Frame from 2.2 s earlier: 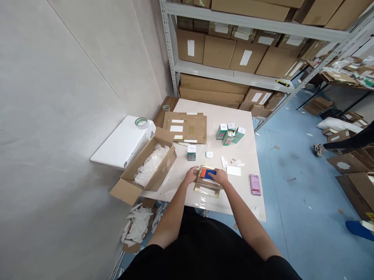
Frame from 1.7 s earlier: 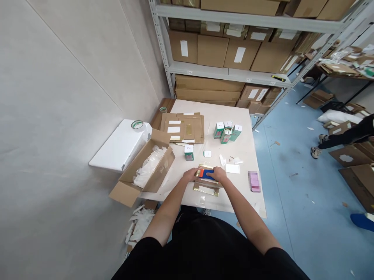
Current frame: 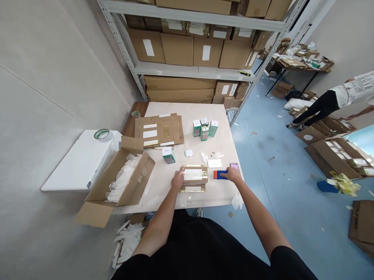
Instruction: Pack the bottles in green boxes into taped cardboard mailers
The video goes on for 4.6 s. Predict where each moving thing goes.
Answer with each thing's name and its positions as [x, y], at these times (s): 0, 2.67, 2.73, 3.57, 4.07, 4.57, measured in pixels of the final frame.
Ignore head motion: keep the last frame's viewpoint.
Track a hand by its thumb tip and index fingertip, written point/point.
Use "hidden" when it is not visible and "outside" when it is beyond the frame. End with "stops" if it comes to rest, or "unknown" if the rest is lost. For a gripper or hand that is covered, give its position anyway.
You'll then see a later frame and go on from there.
blue and orange tape dispenser: [221, 175] [224, 186] stops
left hand: [183, 173]/[183, 167] [183, 182]/[180, 174] [183, 182]/[180, 173] [184, 185]/[179, 175] [187, 181]/[185, 173] [190, 185]/[187, 184]
right hand: [221, 174]/[226, 173] [206, 181]/[207, 176] [205, 181]/[207, 174] [210, 176]/[206, 175] [198, 177]/[199, 170] [204, 182]/[208, 173]

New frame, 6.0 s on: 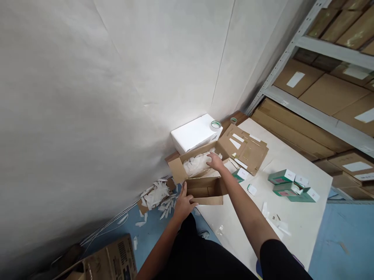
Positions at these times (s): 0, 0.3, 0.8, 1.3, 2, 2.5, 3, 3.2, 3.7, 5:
small cardboard mailer box: [205, 191] [204, 192] [204, 194] [219, 201] [262, 223] [253, 219] [254, 219] [254, 219] [254, 219] [258, 221]
green bottle box: [240, 176] [240, 176] [240, 176] [240, 176] [240, 176] [240, 176] [236, 172] [232, 171] [237, 173] [253, 216]
white packing strips: hidden hidden [205, 163] [225, 169] [259, 226] [254, 218] [252, 213] [252, 213] [252, 213] hidden
left hand: [195, 204]/[194, 203] [194, 205]/[193, 204] [195, 209]/[194, 207] [210, 216]/[207, 215] [246, 227]/[245, 224] [237, 211]/[244, 207] [234, 170]/[233, 163] [233, 170]/[231, 162] [235, 173]/[237, 165] [235, 214]/[242, 203]
right hand: [207, 163]/[206, 156] [205, 168]/[199, 157] [206, 166]/[205, 166] [231, 172]/[228, 173] [276, 232]/[275, 223] [268, 207]/[266, 201] [245, 172]/[242, 169] [239, 172]/[235, 170] [240, 179]/[240, 177] [272, 242]/[279, 236]

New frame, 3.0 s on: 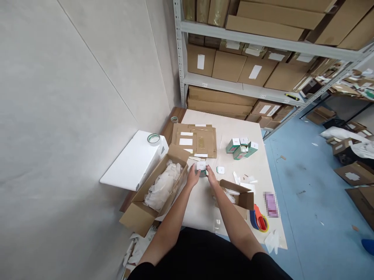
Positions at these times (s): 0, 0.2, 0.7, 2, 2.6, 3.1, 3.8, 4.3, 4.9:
small cardboard mailer box: [235, 198] [235, 198] [235, 198] [235, 197] [239, 201] [216, 207] [184, 212] stops
green bottle box: [202, 169] [198, 170] [202, 170] [233, 194] [234, 199] [213, 206] [183, 211] stops
left hand: [199, 170]/[195, 163] [198, 169]/[193, 163] [200, 173]/[197, 165] [221, 204]/[221, 189] [225, 207]/[224, 208] [208, 222]/[208, 223] [180, 233]/[181, 238] [178, 233]/[179, 236] [179, 233]/[179, 236]
right hand: [207, 166]/[205, 163] [203, 169]/[200, 168] [207, 175]/[206, 172] [252, 205]/[253, 195] [256, 210]/[255, 198] [231, 201]/[229, 189] [174, 182]/[171, 175] [174, 179]/[167, 172] [171, 178]/[171, 177]

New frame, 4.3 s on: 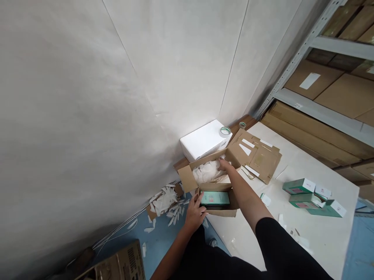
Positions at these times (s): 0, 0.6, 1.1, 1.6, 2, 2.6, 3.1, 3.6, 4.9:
small cardboard mailer box: [217, 200] [216, 199] [228, 201] [260, 215] [277, 225] [264, 223] [265, 225] [264, 222] [269, 227]
green bottle box: [214, 198] [214, 199] [227, 202] [253, 214] [272, 223] [265, 221] stops
white packing strips: hidden [219, 165] [236, 170] [268, 212] [280, 227] [266, 219] [265, 218] [264, 219] hidden
left hand: [205, 212]/[205, 214] [205, 212]/[205, 214] [218, 214]/[217, 216] [245, 221]/[244, 222] [255, 221]/[255, 222] [248, 210]/[245, 196] [242, 221]/[254, 212] [241, 221]/[252, 211] [254, 214]/[264, 202]
right hand: [219, 170]/[216, 161] [219, 167]/[219, 166] [240, 173]/[239, 174] [271, 221]/[269, 212] [294, 236]/[296, 226] [283, 245]/[294, 242] [279, 248]/[290, 247] [270, 245]/[277, 235] [273, 237]/[284, 237]

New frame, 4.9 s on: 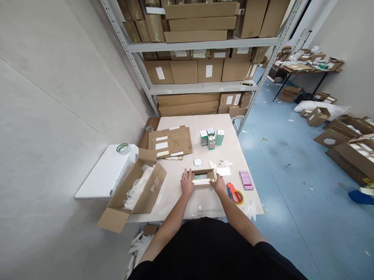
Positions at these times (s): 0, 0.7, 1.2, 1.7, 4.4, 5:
small cardboard mailer box: [203, 179] [205, 180] [209, 181] stops
blue and orange tape dispenser: [235, 194] [235, 194] hidden hidden [215, 183] [215, 182]
left hand: [192, 182]/[190, 169] [203, 186]/[202, 177] [208, 191]/[207, 178] [209, 189]/[208, 179] unknown
right hand: [211, 181]/[216, 174] [223, 181]/[226, 174] unknown

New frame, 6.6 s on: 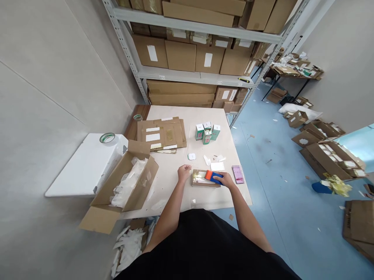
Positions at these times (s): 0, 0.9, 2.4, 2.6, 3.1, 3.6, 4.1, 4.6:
small cardboard mailer box: [205, 179] [205, 180] [206, 178] [207, 178] [208, 178] [204, 177] [192, 177] hidden
blue and orange tape dispenser: [214, 177] [211, 177] [221, 177] [221, 178] [233, 177] [227, 181] [198, 173] [188, 172]
left hand: [190, 166]/[191, 168] [192, 175]/[192, 176] [194, 174]/[194, 173] [196, 173]/[194, 173] [198, 173]/[196, 173] [192, 173]/[192, 172] [181, 168]/[181, 167] unknown
right hand: [214, 178]/[215, 176] [210, 176]/[212, 176] [220, 176]/[225, 176] [219, 176]/[224, 176] [232, 177]/[236, 176] [227, 178]/[231, 182] [198, 170]/[204, 173] [187, 170]/[194, 169]

